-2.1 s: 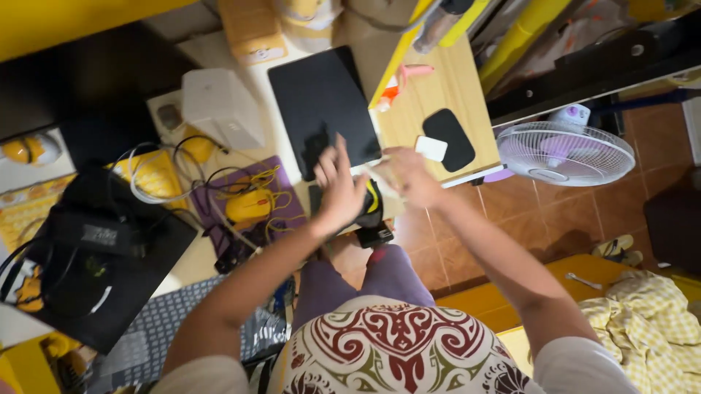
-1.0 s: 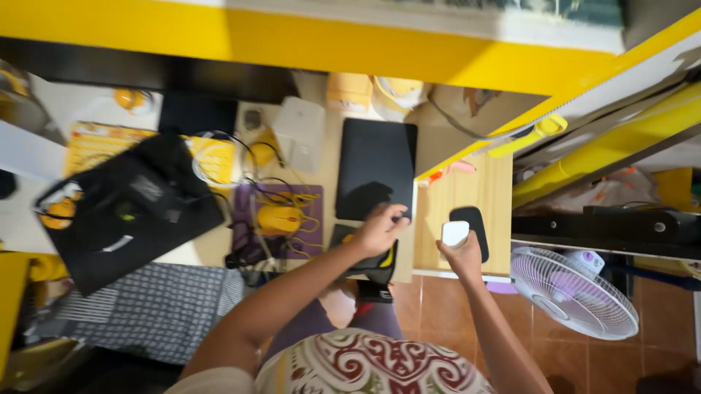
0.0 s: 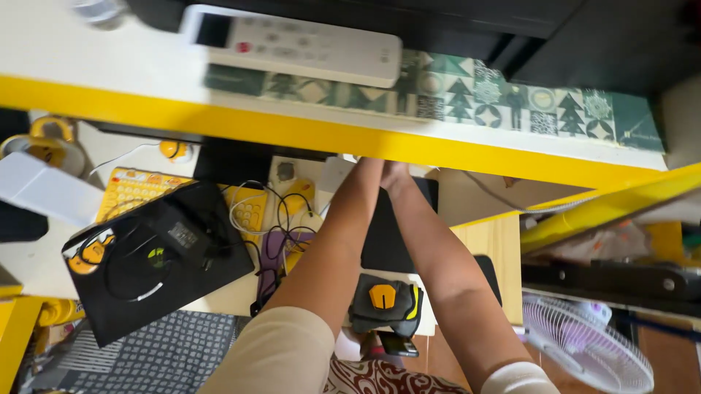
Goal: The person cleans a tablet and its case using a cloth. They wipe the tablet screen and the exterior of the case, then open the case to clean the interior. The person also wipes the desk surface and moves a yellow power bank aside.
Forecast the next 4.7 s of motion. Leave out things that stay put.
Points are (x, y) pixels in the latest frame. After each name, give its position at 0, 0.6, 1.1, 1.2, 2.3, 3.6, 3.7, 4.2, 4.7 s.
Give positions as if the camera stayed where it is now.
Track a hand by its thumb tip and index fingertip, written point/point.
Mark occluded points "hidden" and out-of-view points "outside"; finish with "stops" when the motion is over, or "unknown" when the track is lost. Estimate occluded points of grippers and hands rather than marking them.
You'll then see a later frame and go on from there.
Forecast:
left hand: (386, 118)/(376, 113) (375, 130)/(366, 124) (372, 129)/(365, 123) (373, 128)/(365, 123) (373, 117)/(367, 112) (379, 124)/(374, 119) (379, 123)/(374, 119) (379, 122)/(375, 117) (389, 121)/(385, 116)
right hand: (390, 129)/(370, 131) (388, 135)/(379, 132) (372, 146)/(379, 136) (374, 147)/(382, 136) (391, 147)/(385, 149) (379, 148)/(378, 145) (380, 150)/(378, 151) (386, 149)/(382, 152) (381, 154)/(381, 154)

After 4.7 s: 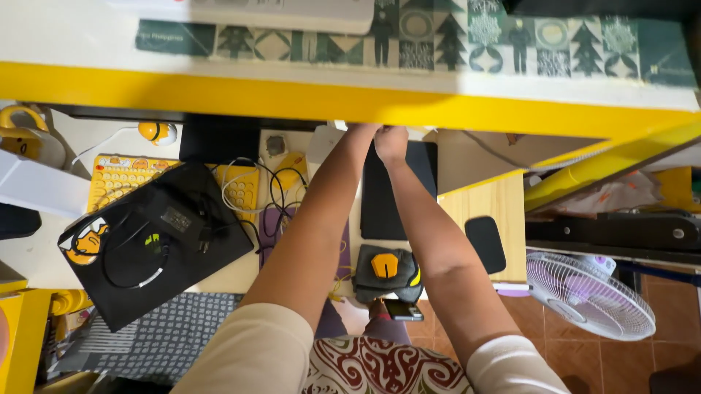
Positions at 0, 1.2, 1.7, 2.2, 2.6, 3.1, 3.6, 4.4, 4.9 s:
black rounded case: (485, 244) (475, 231) (473, 222) (392, 195) (383, 190) (384, 183) (407, 166) (410, 161) (408, 168)
left hand: (387, 84)/(382, 79) (460, 243)/(458, 236) (470, 229)/(438, 209) (388, 201)/(373, 190) (378, 217)/(359, 191) (378, 223)/(360, 191) (401, 203)/(386, 173) (392, 213)/(385, 187) (380, 259)/(373, 231)
right hand: (379, 122)/(379, 121) (466, 245)/(499, 230) (476, 238)/(470, 229) (401, 194)/(406, 185) (394, 219)/(402, 199) (390, 224)/(397, 196) (408, 207)/(421, 178) (399, 196)/(403, 175) (383, 268)/(384, 237)

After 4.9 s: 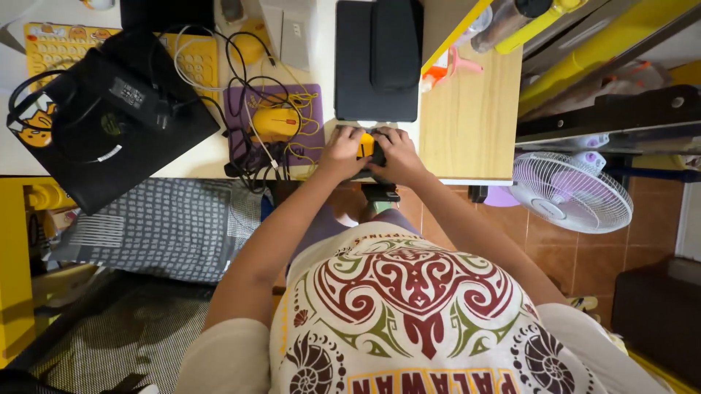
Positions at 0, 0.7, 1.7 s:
yellow hexagonal gadget: (365, 144) hidden outside
small black gadget: (378, 151) (374, 102) (367, 37)
left hand: (369, 159)/(363, 129) outside outside
right hand: (372, 168)/(374, 134) (365, 132)/(374, 104) (370, 68)/(372, 41)

